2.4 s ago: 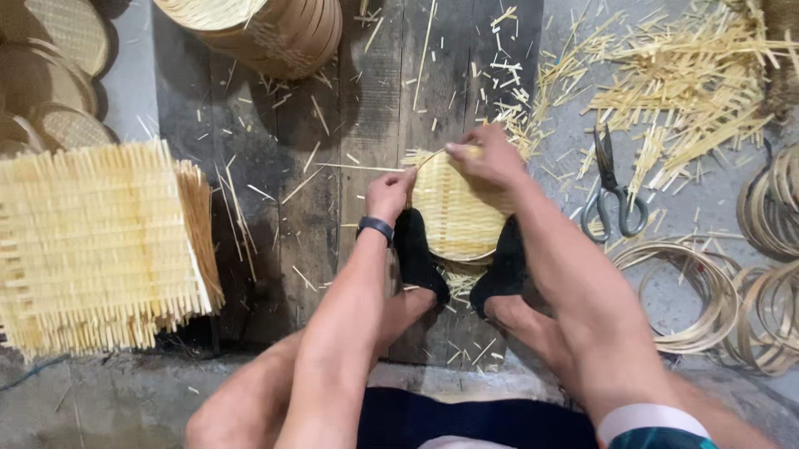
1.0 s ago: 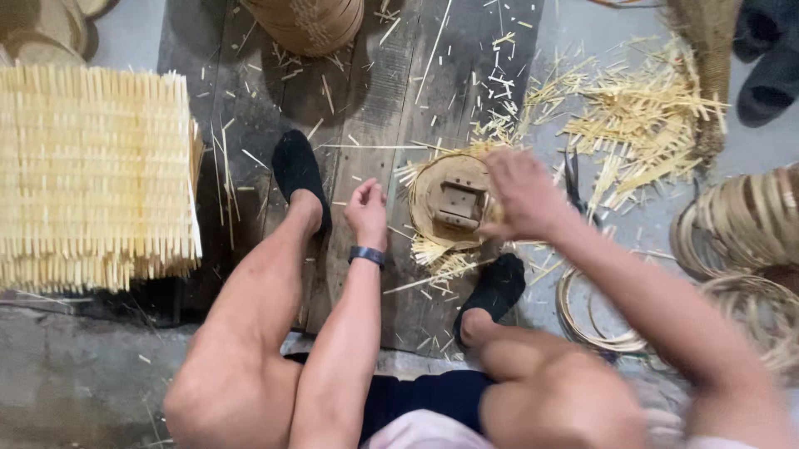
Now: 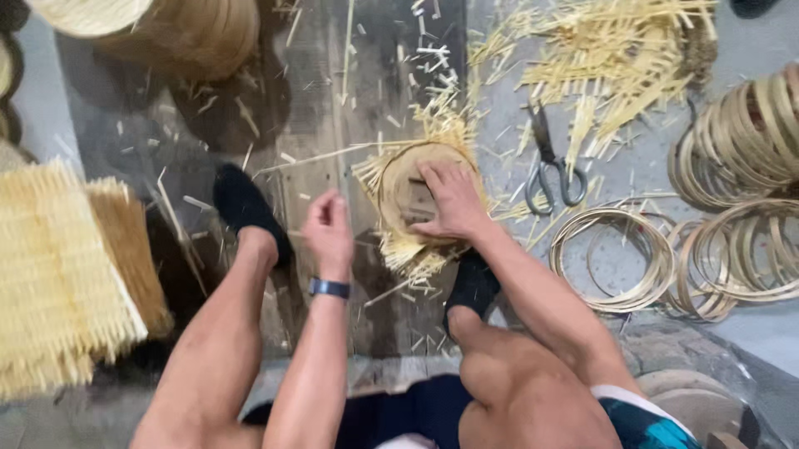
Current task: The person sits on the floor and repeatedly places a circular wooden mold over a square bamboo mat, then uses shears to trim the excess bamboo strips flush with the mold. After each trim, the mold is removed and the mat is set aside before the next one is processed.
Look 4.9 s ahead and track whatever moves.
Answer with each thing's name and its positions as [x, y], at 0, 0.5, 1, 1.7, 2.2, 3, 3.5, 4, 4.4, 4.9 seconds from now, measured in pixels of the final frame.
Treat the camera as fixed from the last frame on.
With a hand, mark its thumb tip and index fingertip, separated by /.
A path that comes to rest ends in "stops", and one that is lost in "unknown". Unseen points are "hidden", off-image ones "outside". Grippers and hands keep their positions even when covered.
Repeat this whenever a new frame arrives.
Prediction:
large metal shears: [549, 166] [556, 180] [513, 197] [488, 195] [487, 183] [481, 176] [477, 174] [482, 175] [487, 176] [474, 173]
round wooden mold with handle: [427, 193] [434, 194] [419, 193] [423, 199] [426, 202] [429, 200] [433, 201] [433, 204] stops
round rimmed woven bamboo tray: [406, 244] [466, 223] [463, 201] [465, 220] [463, 229] [463, 231] [443, 251] [389, 198] [395, 186] [410, 175]
left hand: [339, 198]/[335, 191] [445, 228]/[415, 176] [442, 201]/[373, 189] [448, 214]/[389, 181] [446, 225]/[400, 175] [444, 230]/[408, 172] [433, 241]/[427, 175] [450, 224]/[392, 179] [444, 238]/[411, 172] [424, 249]/[431, 178]
right hand: [417, 218]/[421, 168] [548, 213]/[569, 195] [482, 219]/[485, 225] [489, 213]/[515, 199] [502, 191]/[515, 185] [495, 191]/[513, 178] [493, 187]/[509, 175] [500, 188]/[511, 178] [494, 195]/[513, 180] [503, 188]/[505, 174]

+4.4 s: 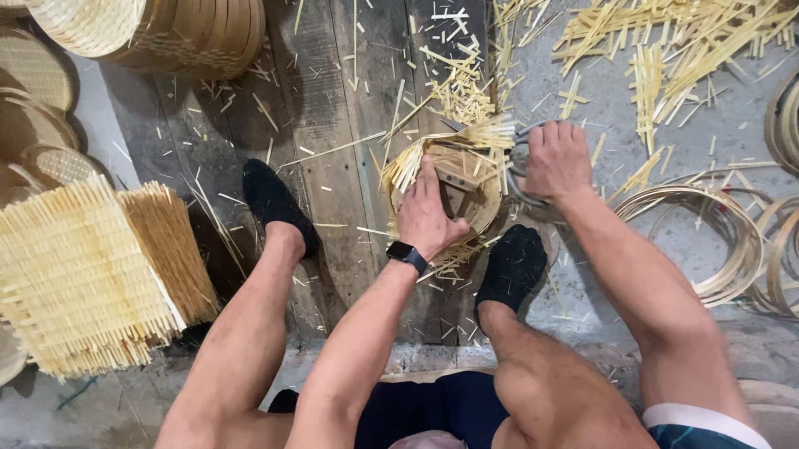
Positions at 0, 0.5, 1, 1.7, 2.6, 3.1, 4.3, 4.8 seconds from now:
large metal shears: [511, 147] [496, 145] [491, 145] [510, 150] [507, 148] [512, 157] [615, 122] [615, 122]
round wooden mold with handle: [449, 187] [448, 190] [436, 187] [429, 180] [431, 184] [431, 188] [434, 183] [444, 190]
round rimmed woven bamboo tray: [404, 168] [420, 154] [431, 144] [409, 131] [388, 164] [388, 165] [466, 145] [474, 149]
left hand: [462, 222]/[420, 152] [441, 233]/[443, 157] [459, 206]/[393, 166] [453, 205]/[404, 155] [443, 227]/[435, 159] [437, 226]/[433, 159] [404, 155]/[382, 150] [442, 140]/[436, 136]
right hand: [523, 166]/[546, 147] [533, 157]/[535, 141] [524, 151]/[531, 142] [541, 158]/[550, 149] [532, 154]/[544, 144] [525, 160]/[543, 141] [508, 235]/[510, 214] [491, 174]/[498, 162]

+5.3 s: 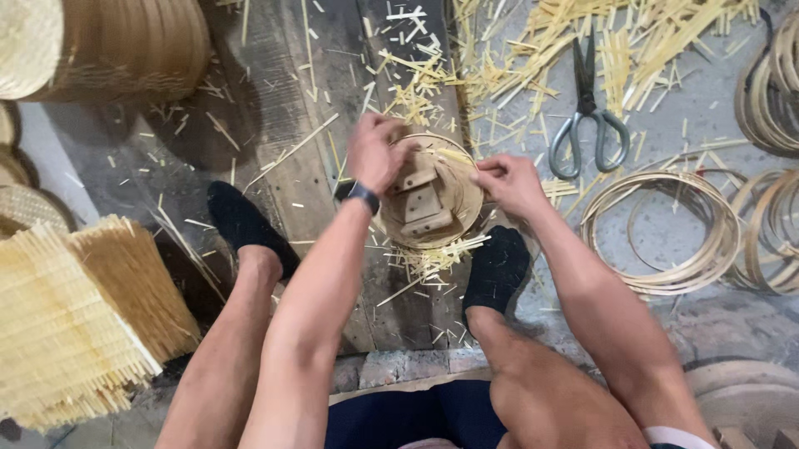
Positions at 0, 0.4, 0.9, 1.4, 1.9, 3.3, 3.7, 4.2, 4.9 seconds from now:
round wooden mold with handle: [426, 193] [427, 192] [433, 182] [434, 181] [428, 185] [487, 189] [519, 194] [462, 194] [390, 193]
round rimmed woven bamboo tray: [452, 150] [457, 151] [467, 139] [470, 140] [463, 142] [390, 175] [353, 75] hidden hidden
square woven bamboo mat: [60, 324] [60, 324] [60, 324] [60, 324] [60, 324] [60, 324] [60, 324] [60, 324] [12, 366]
left hand: [407, 136]/[400, 126] [374, 182]/[372, 177] [385, 207]/[391, 212] [408, 223]/[413, 228] [407, 229]/[408, 225] [349, 188]/[347, 179] [327, 144]/[336, 129] [428, 185]/[423, 179] [139, 287]/[53, 303]
right hand: [473, 181]/[482, 170] [480, 197]/[478, 195] [481, 212]/[475, 210] [478, 209]/[472, 211] [472, 210]/[480, 202] [505, 213]/[516, 165] [535, 217]/[550, 171] [521, 193]/[480, 173] [442, 232]/[441, 243]

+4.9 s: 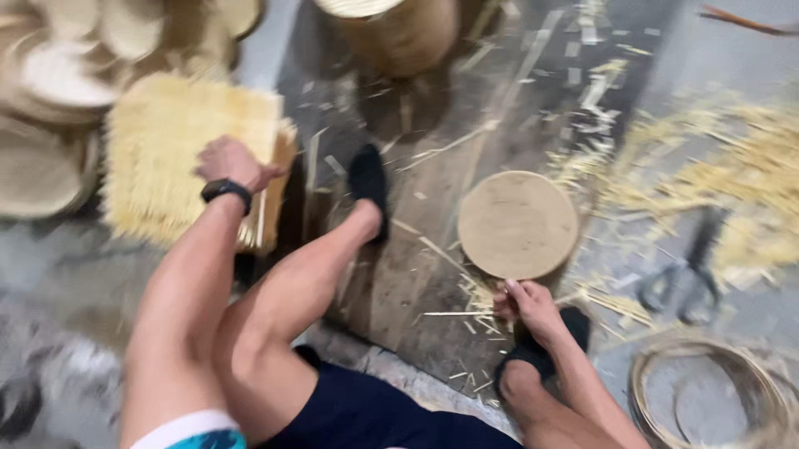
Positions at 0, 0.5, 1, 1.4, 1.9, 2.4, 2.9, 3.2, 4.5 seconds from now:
square woven bamboo mat: [190, 156] [184, 143] [175, 159] [177, 158] [167, 141] [168, 137] [158, 154] outside [534, 222]
left hand: [280, 170]/[218, 139] [178, 102]/[171, 99] [272, 181]/[213, 150] [267, 174]/[216, 155] [191, 147]/[187, 138] [144, 155]/[150, 158] [49, 168]/[51, 160] outside [462, 214]/[455, 204]
right hand: [512, 283]/[502, 293] [548, 285]/[542, 284] [547, 285]/[541, 285] [544, 286]/[540, 284] [544, 284]/[540, 282] [548, 285]/[544, 283] [548, 283]/[542, 281] [555, 281]/[547, 280] [571, 260]/[585, 249]

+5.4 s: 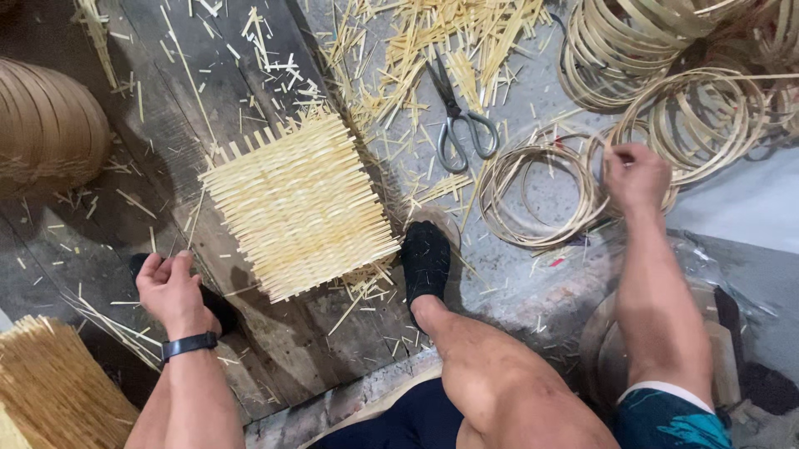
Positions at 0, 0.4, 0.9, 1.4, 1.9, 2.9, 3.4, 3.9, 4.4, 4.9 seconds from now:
thin bamboo hoop: [568, 168] [591, 129] [422, 178] [304, 171] [345, 225] [359, 273] [360, 268] [305, 220] [317, 206] [316, 206]
left hand: [184, 254]/[159, 255] [179, 248]/[150, 243] [314, 186]/[328, 169] [390, 247]/[379, 232] [243, 204]/[279, 211] [288, 244]/[316, 264] [285, 248]/[312, 266] [200, 238]/[230, 256] [257, 231]/[248, 224] [268, 233]/[260, 228]
right hand: [611, 155]/[616, 152] [665, 138]/[667, 142] [496, 131]/[505, 133] [404, 178]/[385, 185] [405, 150]/[387, 155] [316, 231]/[351, 205] [338, 200]/[369, 201] [382, 192]/[374, 178] [366, 180]/[367, 163] [363, 179]/[365, 166]

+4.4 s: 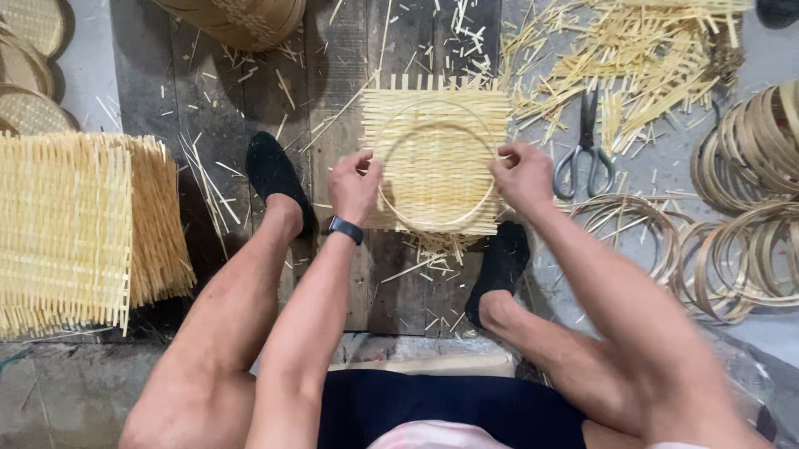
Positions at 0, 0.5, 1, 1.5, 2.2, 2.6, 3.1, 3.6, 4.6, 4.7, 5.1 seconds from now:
square woven bamboo mat: [434, 157] [434, 157] [434, 157] [434, 157] [430, 148] [438, 146] [425, 157] [423, 156] [417, 168] [416, 173] [424, 174]
thin bamboo hoop: [437, 165] [429, 166] [430, 165] [429, 167] [434, 169] [437, 164] [429, 171] [424, 170] [425, 177] [425, 180] [433, 180]
left hand: [377, 160]/[370, 151] [376, 169]/[370, 161] [374, 170]/[372, 163] [373, 174]/[369, 165] [391, 137]/[381, 127] [420, 120]/[416, 122] [421, 117]/[416, 124] [418, 114]/[407, 124] [378, 157]/[374, 161] [380, 158]/[376, 167] [382, 164]/[384, 173]
right hand: [492, 162]/[498, 149] [482, 163]/[489, 153] [486, 162]/[492, 157] [481, 163]/[488, 157] [402, 229]/[408, 176] [403, 226]/[404, 189] [435, 116]/[434, 115] [448, 118]/[451, 138] [386, 119]/[415, 124] [389, 122]/[418, 130] [384, 136]/[409, 129]

